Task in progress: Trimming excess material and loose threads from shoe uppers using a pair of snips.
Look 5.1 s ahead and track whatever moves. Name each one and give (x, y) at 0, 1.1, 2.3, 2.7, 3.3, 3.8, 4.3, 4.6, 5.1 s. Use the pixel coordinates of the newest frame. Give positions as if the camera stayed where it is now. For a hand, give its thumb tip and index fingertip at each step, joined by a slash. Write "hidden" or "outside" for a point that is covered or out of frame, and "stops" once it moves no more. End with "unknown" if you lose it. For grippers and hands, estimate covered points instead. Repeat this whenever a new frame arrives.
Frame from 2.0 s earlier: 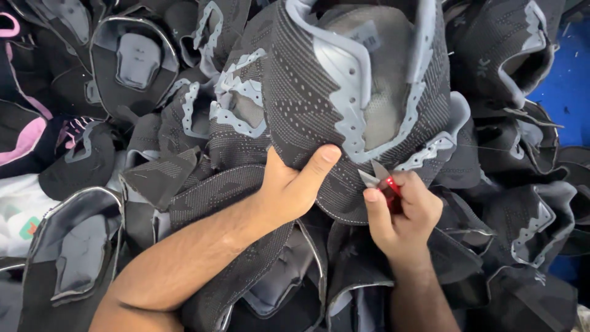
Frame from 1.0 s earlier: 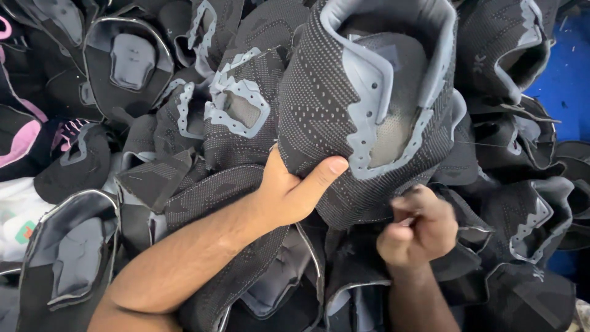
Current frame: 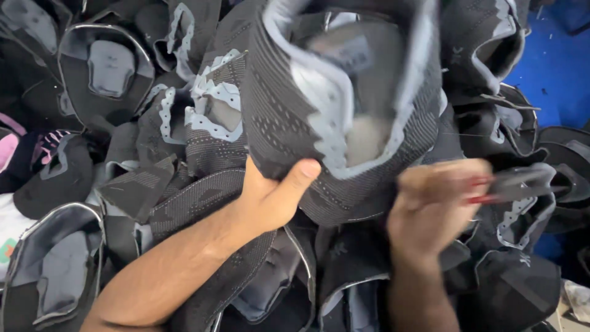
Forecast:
black knit shoe upper with grey trim: (343, 106) (347, 149) (362, 149) (347, 149) (348, 152) (356, 152) (347, 159) (356, 160) (348, 155)
red-handled thread snips: (493, 189) (412, 165) (424, 190) (409, 185) (402, 180) (498, 254) (491, 236) (441, 196) (403, 191)
left hand: (316, 161)/(323, 143) (282, 134)/(322, 134) (312, 159)/(339, 132) (295, 133)/(326, 120) (296, 133)/(330, 121) (310, 147)/(335, 145) (314, 122)/(331, 120) (338, 161)/(313, 120) (326, 150)/(340, 151)
right hand: (451, 171)/(448, 172) (391, 154)/(394, 144) (429, 192)/(421, 203) (380, 183)/(412, 185) (383, 184)/(400, 197) (495, 232)/(460, 208) (427, 225)/(442, 216) (409, 188)/(417, 162) (399, 205)/(403, 178)

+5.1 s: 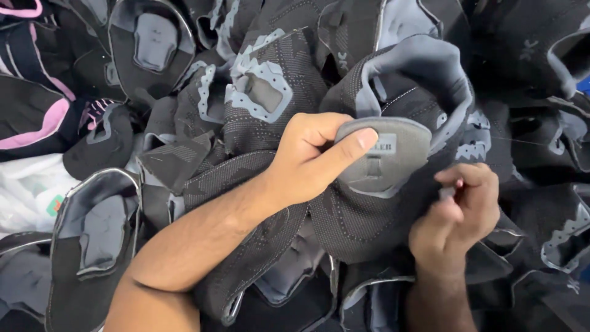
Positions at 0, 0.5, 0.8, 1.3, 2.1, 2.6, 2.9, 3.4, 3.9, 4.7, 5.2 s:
black knit shoe upper with grey trim: (392, 148) (392, 144) (394, 143) (397, 146) (397, 146) (396, 142) (409, 131) (405, 127) (405, 126) (403, 131) (432, 141)
red-handled thread snips: (448, 192) (434, 176) (422, 178) (418, 179) (408, 184) (412, 184) (437, 173) (425, 176) (431, 178) (510, 198) (544, 181)
left hand: (368, 140)/(382, 142) (375, 147)/(380, 145) (376, 150)/(383, 149) (384, 158)/(394, 146) (372, 138)/(389, 133) (363, 137)/(373, 119) (386, 170)/(405, 156) (388, 159)/(390, 148) (390, 165)/(394, 144) (394, 212)/(391, 198) (336, 108)/(305, 64)
right hand: (443, 208)/(448, 178) (406, 173)/(440, 174) (397, 177)/(429, 173) (414, 179)/(425, 184) (389, 185)/(415, 184) (391, 182)/(423, 187) (418, 167)/(439, 178) (405, 179)/(427, 184) (411, 181)/(437, 186) (465, 200)/(491, 148) (525, 172)/(487, 180)

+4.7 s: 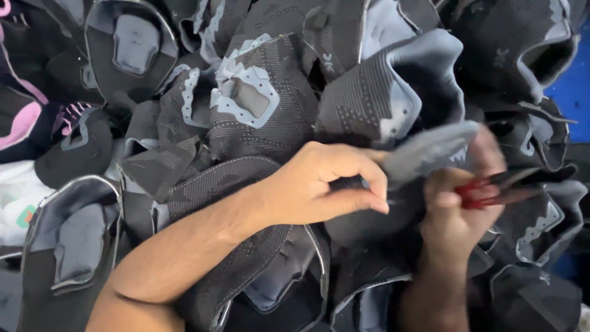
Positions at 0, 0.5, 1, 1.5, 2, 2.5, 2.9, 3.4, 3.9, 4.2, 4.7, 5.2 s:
black knit shoe upper with grey trim: (387, 129) (413, 139) (416, 152) (386, 135) (366, 121) (359, 107) (349, 106) (410, 97) (429, 117) (393, 123) (361, 128) (393, 150)
red-handled thread snips: (487, 191) (515, 175) (489, 248) (452, 192) (433, 169) (481, 169) (464, 198) (493, 222) (513, 169) (487, 170) (433, 183) (467, 208)
left hand: (380, 208)/(377, 195) (322, 107)/(291, 63) (353, 191)/(383, 161) (356, 185)/(375, 150) (355, 135)/(375, 129) (326, 99)/(351, 94) (296, 116)/(330, 98) (342, 251)/(397, 161) (334, 109)/(310, 83) (284, 89)/(340, 75) (329, 142)/(332, 84) (368, 164)/(363, 80)
right hand: (446, 194)/(468, 145) (498, 167)/(464, 176) (452, 200)/(485, 197) (422, 172)/(431, 150) (419, 151)/(424, 124) (456, 158)/(436, 140) (430, 200)/(439, 185) (422, 195)/(450, 174) (462, 174)/(458, 132) (434, 193)/(431, 158) (391, 172)/(418, 176) (407, 182)/(436, 200)

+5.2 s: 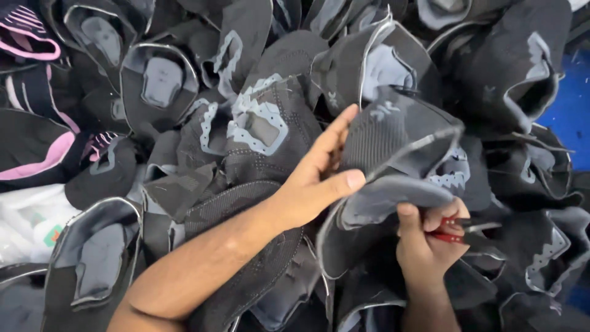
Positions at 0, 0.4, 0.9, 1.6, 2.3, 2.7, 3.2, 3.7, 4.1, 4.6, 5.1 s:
black knit shoe upper with grey trim: (387, 175) (377, 181) (378, 181) (381, 181) (380, 179) (376, 179) (421, 161) (374, 168) (366, 152) (381, 157) (367, 154)
red-handled thread snips: (459, 231) (448, 204) (415, 178) (402, 184) (397, 189) (439, 188) (464, 231) (413, 218) (400, 192) (403, 195) (392, 198)
left hand: (363, 188)/(358, 114) (362, 178)/(375, 141) (355, 169)/(362, 132) (373, 181)/(374, 179) (364, 177)/(355, 174) (351, 158)/(355, 138) (364, 187)/(358, 119) (363, 168)/(371, 167) (349, 151)/(354, 152) (361, 170)/(367, 162) (333, 145)/(339, 133)
right hand: (402, 206)/(430, 223) (405, 193)/(425, 201) (415, 189)/(421, 185) (391, 186)/(406, 189) (382, 195)/(405, 196) (426, 184)/(436, 177) (434, 202)/(444, 198) (391, 200)/(391, 200) (378, 193)/(411, 194) (383, 194)/(407, 203) (377, 199)/(397, 205)

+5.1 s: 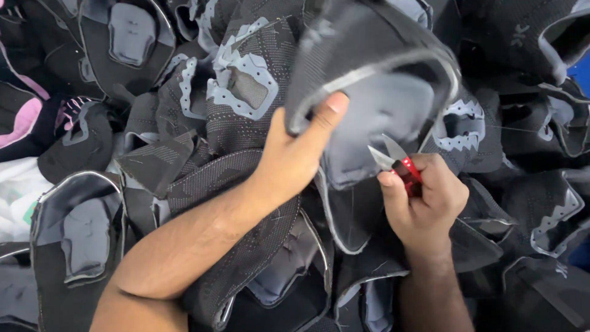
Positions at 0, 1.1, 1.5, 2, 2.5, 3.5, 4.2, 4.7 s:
black knit shoe upper with grey trim: (373, 115) (400, 102) (362, 84) (402, 92) (410, 88) (441, 115) (477, 100) (495, 97)
red-handled thread snips: (401, 166) (484, 176) (401, 159) (405, 168) (389, 170) (508, 168) (532, 170) (536, 170)
left hand: (332, 106)/(339, 90) (358, 127)/(372, 99) (335, 101)/(309, 48) (355, 128)/(354, 103) (350, 126)/(340, 88) (309, 95)/(337, 96) (377, 199)/(348, 185) (385, 237)/(385, 224)
right hand: (384, 168)/(406, 174) (441, 160)/(458, 150) (382, 161)/(406, 165) (393, 167)/(404, 172) (373, 174)/(394, 172) (475, 149)/(472, 130) (507, 151)/(503, 125) (518, 154)/(509, 128)

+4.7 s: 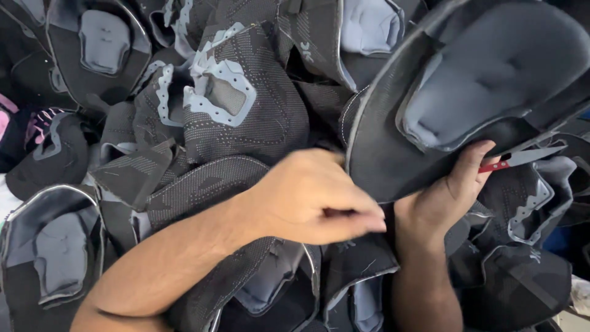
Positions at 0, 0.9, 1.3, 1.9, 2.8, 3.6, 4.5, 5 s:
black knit shoe upper with grey trim: (466, 92) (408, 113) (401, 120) (395, 115) (394, 106) (404, 123) (380, 113) (379, 114)
red-handled thread snips: (507, 161) (455, 154) (456, 156) (467, 146) (465, 140) (498, 148) (487, 144) (478, 150)
left hand: (367, 232)/(367, 220) (354, 204)/(359, 178) (355, 200)/(374, 119) (353, 189)/(363, 108) (282, 95)/(341, 81) (307, 100)/(311, 72) (303, 98)/(328, 75) (300, 87)/(331, 69)
right hand: (490, 146)/(481, 122) (423, 143)/(424, 135) (426, 143)/(424, 137) (440, 143)/(433, 144) (442, 136)/(440, 130) (475, 146)/(450, 112) (475, 150)/(438, 131) (494, 159)/(449, 151)

